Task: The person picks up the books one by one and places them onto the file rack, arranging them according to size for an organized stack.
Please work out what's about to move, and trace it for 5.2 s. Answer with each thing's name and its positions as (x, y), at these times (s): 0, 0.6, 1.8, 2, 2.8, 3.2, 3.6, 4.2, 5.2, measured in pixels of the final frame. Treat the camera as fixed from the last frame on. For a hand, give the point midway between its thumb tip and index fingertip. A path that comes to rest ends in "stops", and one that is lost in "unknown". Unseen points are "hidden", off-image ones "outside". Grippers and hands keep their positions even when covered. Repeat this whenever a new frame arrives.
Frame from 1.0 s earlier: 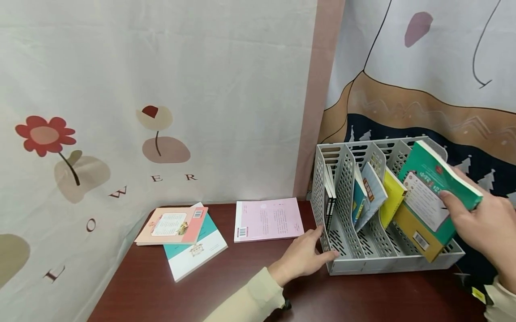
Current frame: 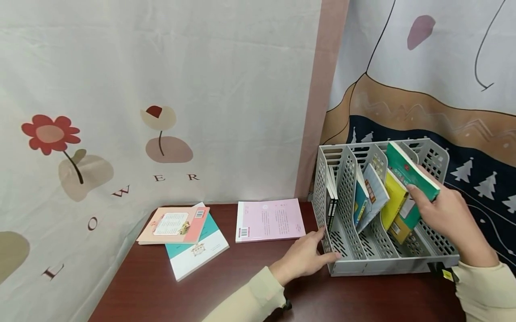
green book with mustard band: (410, 191) (398, 188) (401, 201) stops
left hand: (326, 241) (326, 241) (322, 242) (316, 242) (274, 228) (252, 218) (244, 217) (239, 217) (237, 208)
right hand: (409, 175) (397, 173) (407, 183) (409, 186) (286, 231) (273, 217) (278, 213) (285, 216) (285, 224)

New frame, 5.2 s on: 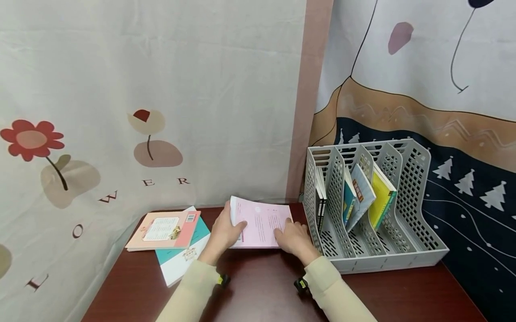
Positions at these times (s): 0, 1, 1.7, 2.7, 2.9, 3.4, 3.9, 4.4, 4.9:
lilac-pink book: (260, 224) (257, 218) (268, 216) (262, 245) (262, 249) (260, 236) (265, 212) (261, 216) (257, 219)
left hand: (229, 211) (215, 201) (225, 207) (228, 215) (230, 215) (226, 209) (237, 206) stops
right hand: (277, 225) (282, 211) (288, 204) (273, 234) (271, 237) (271, 222) (278, 210) (272, 218) (276, 215)

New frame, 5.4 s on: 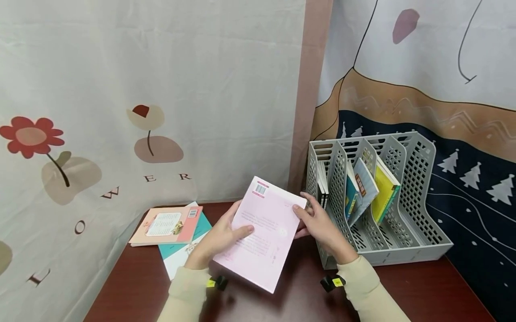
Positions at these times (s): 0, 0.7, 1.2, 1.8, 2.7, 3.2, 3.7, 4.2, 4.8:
lilac-pink book: (260, 233) (270, 226) (273, 207) (270, 200) (257, 214) (265, 246) (267, 231) (270, 203) (267, 207)
left hand: (245, 214) (243, 212) (226, 200) (236, 202) (227, 201) (241, 213) (232, 191) (245, 197) (245, 200)
right hand: (289, 201) (293, 199) (302, 192) (301, 194) (291, 201) (276, 232) (276, 222) (282, 205) (273, 214)

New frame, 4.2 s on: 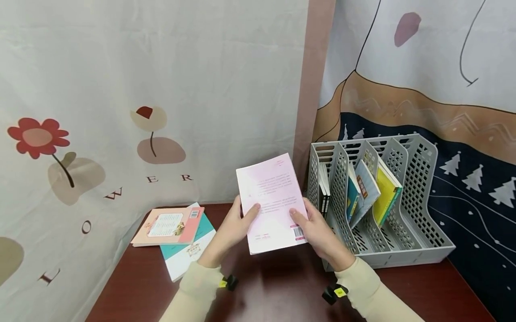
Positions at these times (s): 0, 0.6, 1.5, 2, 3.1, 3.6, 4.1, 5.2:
lilac-pink book: (272, 204) (268, 208) (269, 228) (313, 229) (438, 243) hidden hidden (419, 191)
left hand: (247, 198) (247, 201) (252, 216) (270, 228) (317, 231) unknown
right hand: (283, 206) (274, 215) (281, 206) (323, 210) (455, 227) unknown

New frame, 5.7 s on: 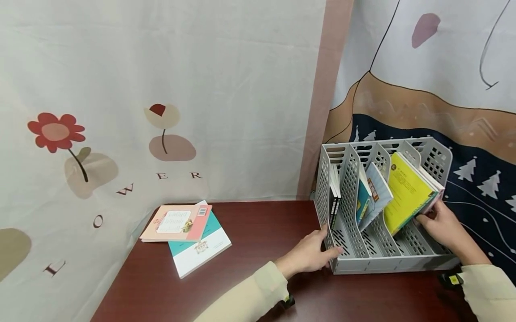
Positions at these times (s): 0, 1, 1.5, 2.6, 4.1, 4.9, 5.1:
lilac-pink book: (426, 192) (445, 195) stops
peach book with coral band: (177, 223) (177, 223) (177, 223) (179, 223) (260, 230) (282, 214) (280, 213)
left hand: (328, 235) (298, 230) (232, 216) (155, 224) (228, 211) (243, 219) (255, 219)
right hand: (413, 203) (359, 240) (282, 261) (244, 255) (270, 226) (292, 215) (289, 218)

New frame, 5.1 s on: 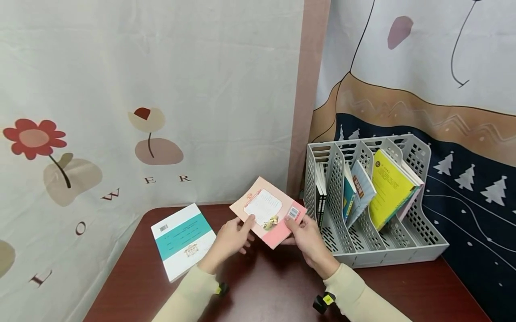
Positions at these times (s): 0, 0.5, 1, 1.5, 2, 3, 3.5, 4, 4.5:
peach book with coral band: (268, 212) (262, 221) (255, 223) (264, 230) (287, 236) (373, 227) (392, 213) (382, 192) (357, 183)
left hand: (245, 220) (241, 212) (237, 211) (249, 214) (258, 218) (296, 237) (306, 231) (311, 231) (313, 233)
right hand: (278, 217) (261, 238) (269, 225) (273, 214) (293, 214) (381, 199) (404, 192) (394, 189) (359, 189)

